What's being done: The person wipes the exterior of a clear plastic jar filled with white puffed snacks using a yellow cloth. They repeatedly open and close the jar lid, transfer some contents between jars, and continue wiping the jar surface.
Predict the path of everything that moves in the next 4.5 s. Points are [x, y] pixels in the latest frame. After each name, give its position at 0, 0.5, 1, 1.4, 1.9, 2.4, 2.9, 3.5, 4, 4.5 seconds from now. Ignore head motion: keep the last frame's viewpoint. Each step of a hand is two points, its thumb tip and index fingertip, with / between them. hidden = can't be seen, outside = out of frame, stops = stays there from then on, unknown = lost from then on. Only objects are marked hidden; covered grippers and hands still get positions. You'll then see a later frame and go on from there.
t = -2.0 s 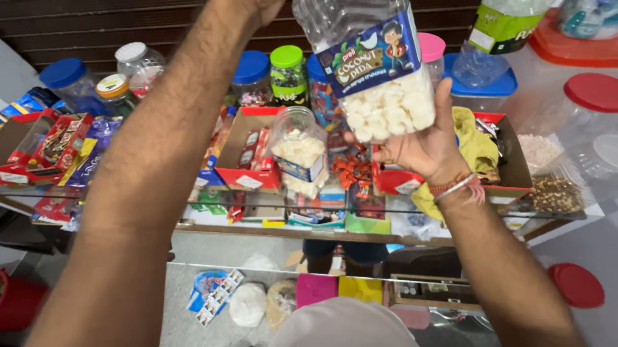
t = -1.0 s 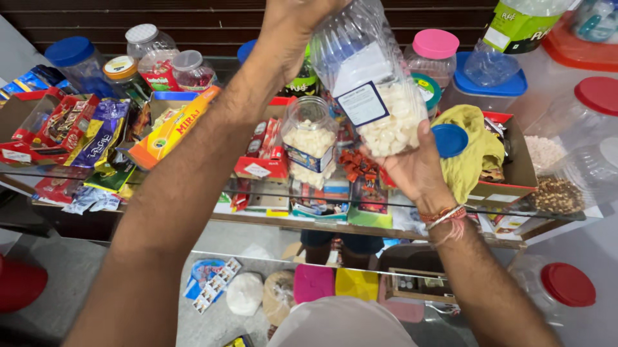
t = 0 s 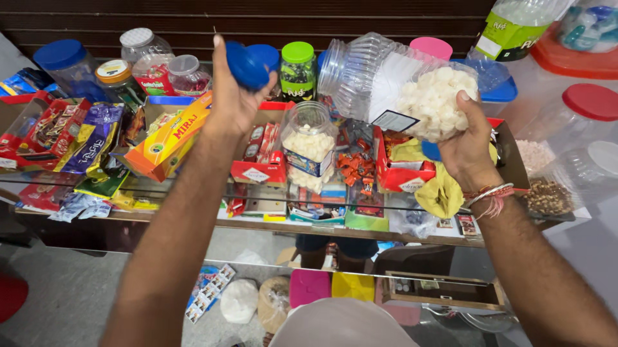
large clear plastic jar with blue Coconut label: [398, 85] [408, 96] [408, 95] [399, 96] [394, 95] [395, 83] [393, 77] [387, 72] [388, 68] [393, 63]
larger round blue jar lid: [247, 67] [254, 100] [284, 70] [283, 72] [284, 74] [295, 70] [299, 66] [295, 71] [294, 70] [290, 69]
left hand: [217, 38]/[245, 42] [234, 95]/[265, 99] [269, 76]/[306, 79] [270, 79]/[312, 83] [270, 80]/[311, 84] [281, 78]/[302, 76] [285, 75]/[316, 78] [281, 79]/[304, 78] stops
right hand: [465, 96]/[443, 82] [473, 101]/[450, 90] [472, 83]/[452, 75] [461, 84]/[443, 80] [450, 79]/[434, 69] [447, 58]/[435, 45] [448, 43]/[436, 29] [436, 31]/[431, 21] [439, 24]/[435, 23] [446, 22]/[443, 19]

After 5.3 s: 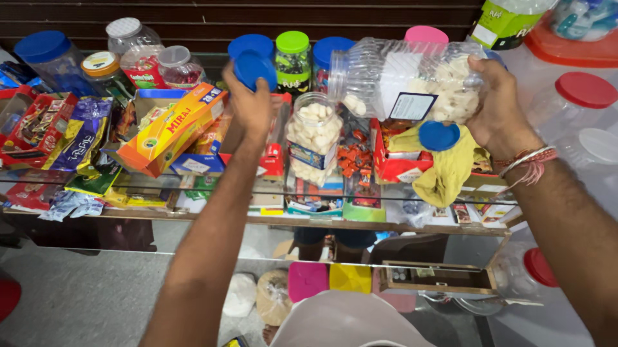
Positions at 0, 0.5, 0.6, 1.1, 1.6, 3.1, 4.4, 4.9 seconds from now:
large clear plastic jar with blue Coconut label: [408, 81] [415, 65] [420, 53] [415, 82] [423, 93] [415, 96] [395, 56] [394, 53]
smaller clear jar of white sweets: [313, 139] [319, 139] [320, 134] [326, 134] [317, 134] [325, 126] [322, 139] [319, 140]
larger round blue jar lid: [254, 70] [286, 90] [289, 84] [305, 102] [283, 91] [295, 84] [304, 78] [303, 79]
left hand: [261, 80]/[232, 64] [330, 124]/[291, 95] [336, 124]/[294, 95] [339, 134]/[306, 103] [330, 131]/[303, 112] [336, 116]/[298, 94] [346, 124]/[314, 86] [344, 122]/[313, 87]
right hand: [477, 61]/[447, 64] [492, 64]/[454, 57] [496, 64]/[452, 52] [479, 102]/[441, 89] [494, 110]/[462, 92] [491, 98]/[461, 88] [451, 12]/[448, 6] [447, 6]/[444, 6]

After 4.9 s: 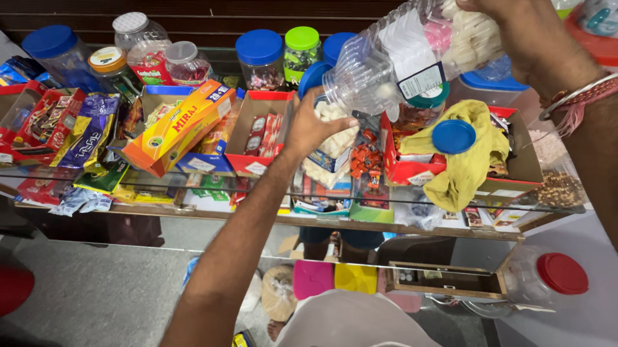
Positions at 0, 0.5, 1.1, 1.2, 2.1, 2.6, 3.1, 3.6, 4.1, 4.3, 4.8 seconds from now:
large clear plastic jar with blue Coconut label: [410, 54] [410, 56] [414, 90] [413, 91] [412, 119] [429, 118] [482, 109] [489, 153] [479, 178] [471, 180] [472, 160]
smaller clear jar of white sweets: [329, 145] [329, 142] [330, 142] [329, 141] [331, 138] [333, 140] [326, 131] [332, 130] [325, 141] [328, 143] [326, 129]
larger round blue jar lid: [314, 79] [313, 78] [322, 78] [323, 75] [326, 77] [319, 76] [306, 76] [306, 82] [297, 95] [304, 99] [299, 83]
left hand: [355, 125]/[324, 88] [353, 123]/[322, 88] [353, 128]/[333, 90] [350, 127]/[334, 92] [345, 129]/[331, 89] [348, 129]/[326, 95] [344, 122]/[317, 96] [349, 124]/[315, 93] [339, 129]/[304, 101] [345, 136]/[310, 106] [346, 122]/[304, 93]
right hand: [471, 4]/[467, 4] [468, 10]/[467, 10] [481, 70]/[456, 73] [481, 78]/[457, 81] [476, 131]/[442, 120] [495, 139]/[457, 128] [519, 159]/[461, 135] [522, 155]/[471, 126] [493, 175]/[444, 153] [493, 178]/[442, 155] [498, 184]/[446, 159]

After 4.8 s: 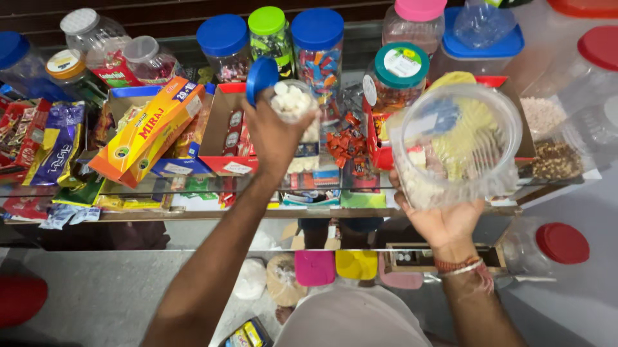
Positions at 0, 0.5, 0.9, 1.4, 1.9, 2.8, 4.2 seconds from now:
large clear plastic jar with blue Coconut label: [452, 147] [441, 163] [430, 161] [429, 162] [429, 166] [417, 173] [380, 136]
smaller clear jar of white sweets: [297, 125] [294, 125] [286, 126] [283, 128] [289, 131] stops
larger round blue jar lid: [262, 80] [256, 90] [255, 78] [263, 81] [260, 71] [271, 45] [302, 91]
left hand: [318, 117]/[269, 90] [306, 112]/[260, 93] [298, 116]/[258, 80] [290, 125]/[265, 87] [266, 101]/[266, 89] [290, 102]/[270, 59] [354, 174]/[316, 97]
right hand: [480, 171]/[426, 146] [471, 176]/[423, 155] [468, 183]/[420, 159] [465, 185]/[420, 164] [466, 186]/[419, 164] [459, 195]/[418, 175] [415, 172]/[377, 155]

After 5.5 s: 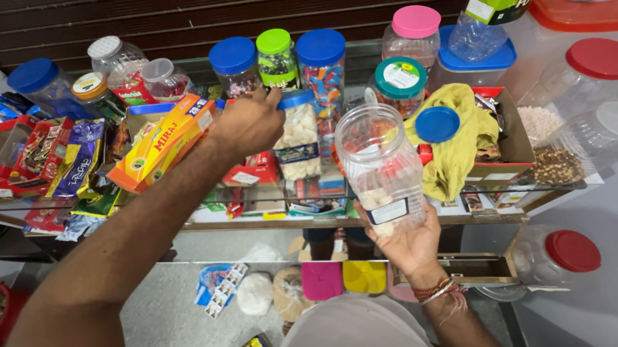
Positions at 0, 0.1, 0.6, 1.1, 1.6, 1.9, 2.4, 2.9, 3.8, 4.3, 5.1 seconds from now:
large clear plastic jar with blue Coconut label: [380, 169] [380, 167] [378, 169] [383, 164] [357, 140] [344, 151] [337, 161] [341, 164] [295, 192] [271, 216] [270, 216]
larger round blue jar lid: [295, 99] [295, 103] [292, 102] [289, 103] [289, 103] [289, 103] [289, 103] [289, 103] [289, 103] [278, 113] [256, 134]
smaller round blue jar lid: [437, 124] [437, 124] [437, 124] [437, 124] [437, 124] [442, 120] [434, 119] [422, 135] [344, 83] [260, 93] [242, 131]
left hand: [276, 127]/[267, 126] [272, 136]/[262, 131] [270, 138]/[263, 129] [319, 156]/[306, 123] [370, 186]/[327, 125] [358, 189]/[311, 130] [348, 199]/[303, 142] [352, 201]/[308, 145] [309, 222]/[261, 176] [286, 243]/[236, 201] [265, 229]/[259, 173]
right hand: [426, 197]/[386, 179] [425, 196]/[386, 178] [423, 196]/[388, 178] [431, 193]/[389, 174] [410, 162]/[417, 146] [430, 144]/[443, 133] [475, 113]/[411, 122] [460, 128]/[404, 130] [332, 105]/[358, 56] [255, 119]/[269, 63] [247, 170]/[240, 106]

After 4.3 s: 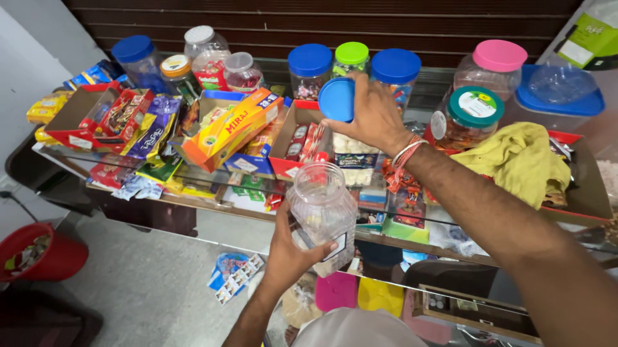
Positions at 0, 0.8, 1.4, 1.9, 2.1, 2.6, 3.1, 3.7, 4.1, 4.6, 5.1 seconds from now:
large clear plastic jar with blue Coconut label: [323, 218] [332, 217] [359, 190] [360, 162] [373, 169] [405, 184] [437, 177] [424, 180] [403, 181] [396, 180] [395, 174]
larger round blue jar lid: [351, 122] [335, 137] [357, 142] [366, 105] [376, 106] [437, 126] [508, 104] [464, 127] [442, 125] [402, 133] [408, 122]
smaller round blue jar lid: [337, 100] [330, 132] hidden hidden hidden hidden [508, 101] hidden hidden hidden [403, 152]
left hand: [334, 247]/[292, 197] [325, 229]/[320, 174] [370, 226]/[326, 164] [381, 206]/[320, 159] [356, 210]/[323, 151] [395, 222]/[365, 182] [373, 178]/[388, 176] [390, 226]/[365, 174] [387, 223]/[351, 181] [404, 220]/[364, 188] [400, 215]/[359, 184]
right hand: [326, 123]/[351, 73] [328, 169]/[328, 108] [347, 183]/[361, 103] [342, 134]/[385, 71] [360, 148]/[387, 65] [409, 149]/[458, 100] [484, 133]/[530, 77] [442, 157]/[486, 97] [414, 142]/[466, 102] [383, 151]/[427, 108] [392, 142]/[430, 101]

